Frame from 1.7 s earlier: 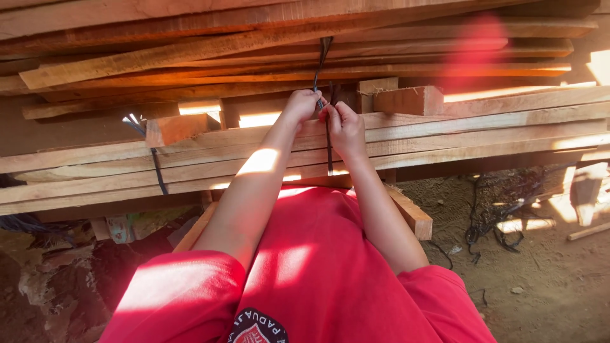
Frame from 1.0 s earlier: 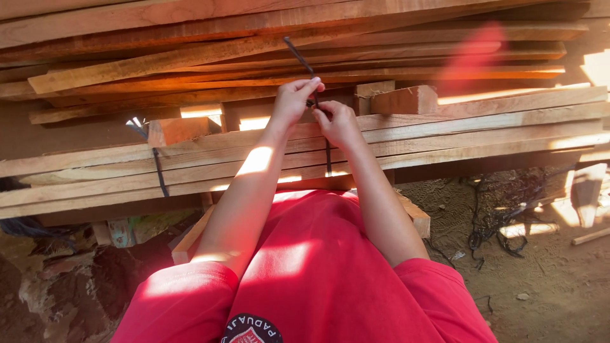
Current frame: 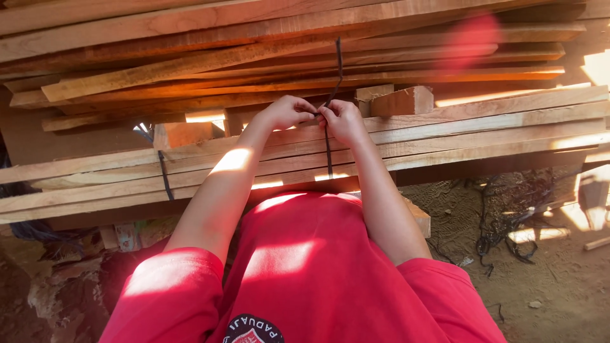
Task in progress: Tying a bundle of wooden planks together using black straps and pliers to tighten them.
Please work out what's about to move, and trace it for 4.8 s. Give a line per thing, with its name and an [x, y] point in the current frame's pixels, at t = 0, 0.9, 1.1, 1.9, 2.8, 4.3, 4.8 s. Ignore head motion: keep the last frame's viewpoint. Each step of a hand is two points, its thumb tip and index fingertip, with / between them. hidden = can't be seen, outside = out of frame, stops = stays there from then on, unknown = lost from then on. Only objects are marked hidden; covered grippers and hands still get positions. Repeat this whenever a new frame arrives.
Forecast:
left hand: [313, 118]/[316, 114] [321, 116]/[321, 112] [322, 113]/[321, 111] [324, 112]/[321, 107] [330, 102]/[325, 114] [327, 97]/[325, 108] [325, 94]/[320, 106]
right hand: [322, 110]/[320, 119] [326, 116]/[324, 110] [325, 116]/[325, 114] [326, 117]/[327, 111] [325, 114]/[328, 110] [326, 124]/[329, 137] [325, 131]/[330, 146]

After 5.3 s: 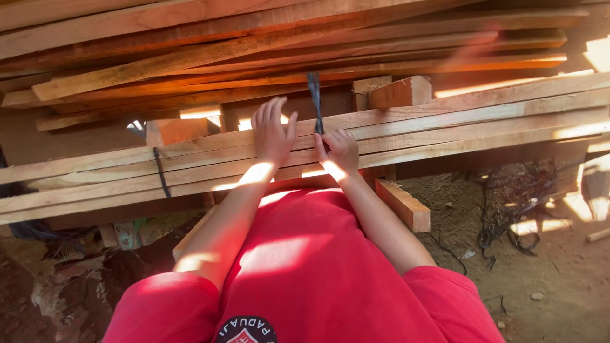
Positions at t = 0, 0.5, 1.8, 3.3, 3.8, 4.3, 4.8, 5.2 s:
bundle of wooden planks: [295, 151] [297, 146] [290, 150] [300, 136] [291, 149] [300, 143] [301, 152] [300, 156]
black tying strap: [319, 125] [280, 242] stops
left hand: [296, 114]/[287, 98] [294, 151]/[278, 130] [278, 147]/[269, 125] [256, 166]/[271, 164] [291, 174]/[269, 145] [280, 161]/[265, 131] [284, 175]/[267, 141] [282, 178]/[266, 142]
right hand: [314, 133]/[323, 146] [322, 150]/[329, 143] [267, 141]/[293, 128] [289, 166]/[291, 132] [291, 176]/[294, 120] [338, 164]/[331, 125] [339, 167]/[330, 133] [323, 169]/[323, 135]

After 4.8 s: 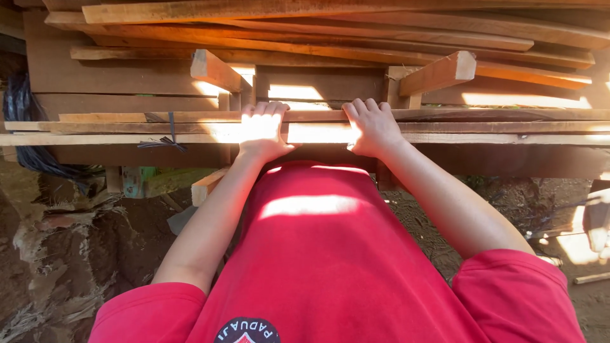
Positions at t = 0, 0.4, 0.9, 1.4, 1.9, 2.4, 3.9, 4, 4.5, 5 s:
bundle of wooden planks: [316, 128] [316, 130] [316, 130] [312, 132] [314, 130] [312, 126] [309, 133] [309, 134] [311, 147] [308, 141]
left hand: [299, 146]/[286, 109] [296, 149]/[285, 109] [296, 152]/[287, 109] [298, 151]/[287, 114] [299, 151]/[294, 107] [295, 148]/[292, 109] [269, 154]/[289, 147] [269, 154]/[289, 147] [269, 155]/[285, 151] [264, 150]/[277, 151]
right hand: [354, 147]/[351, 110] [343, 142]/[346, 108] [368, 121]/[369, 116] [364, 124]/[364, 116] [341, 152]/[340, 109] [337, 152]/[339, 110] [335, 156]/[334, 113] [335, 156]/[334, 112] [335, 161]/[342, 131] [321, 133]/[329, 121]

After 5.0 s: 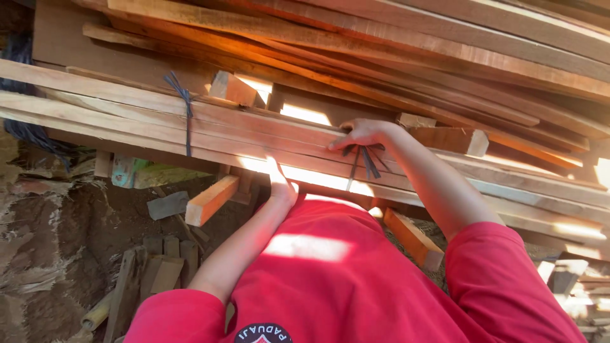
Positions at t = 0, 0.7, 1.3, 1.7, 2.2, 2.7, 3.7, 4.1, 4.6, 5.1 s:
bundle of wooden planks: [315, 154] [313, 155] [308, 154] [303, 156] [300, 153] [319, 163] [547, 257] [580, 236] [574, 201] [574, 192]
black tying strap: [360, 152] [360, 152] [354, 140] [350, 142] [347, 136] [370, 155] [606, 287] [593, 279] [564, 252] [541, 239]
left hand: [269, 155]/[280, 157] [272, 144]/[280, 149] [241, 156]/[256, 153] [238, 149]/[252, 148] [231, 143]/[245, 141] [231, 161]/[245, 153] [453, 240]/[458, 181] [599, 224]/[553, 179] outside/[567, 141] outside/[581, 135]
right hand: [332, 151]/[339, 138] [326, 141]/[334, 137] [358, 157]/[365, 135] [343, 162]/[352, 147] [337, 159]/[347, 144] [362, 177]/[372, 160] [595, 302]/[605, 275] [584, 287]/[574, 286] [558, 258]/[550, 248] [538, 241]/[521, 236]

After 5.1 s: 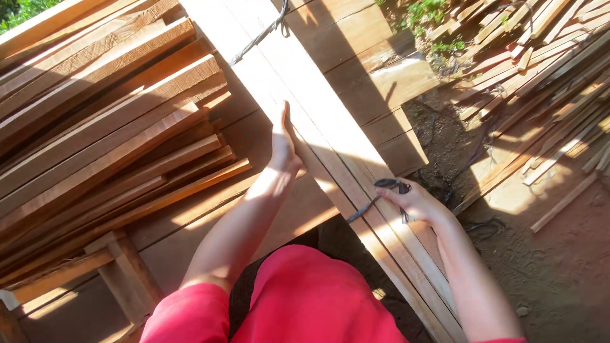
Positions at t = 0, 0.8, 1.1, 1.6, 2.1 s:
bundle of wooden planks: [334, 143] [342, 112] [343, 107] [329, 94] [331, 89]
black tying strap: [386, 185] [363, 141] [364, 138] [362, 115] [362, 115]
left hand: [286, 104]/[286, 113] [298, 30]/[288, 35] [305, 19]/[292, 26] [309, 43]/[269, 35] [317, 54]/[276, 40]
right hand: [372, 193]/[380, 193] [361, 143]/[355, 149] [362, 141]/[357, 152] [334, 149]/[371, 127] [318, 170]/[366, 133]

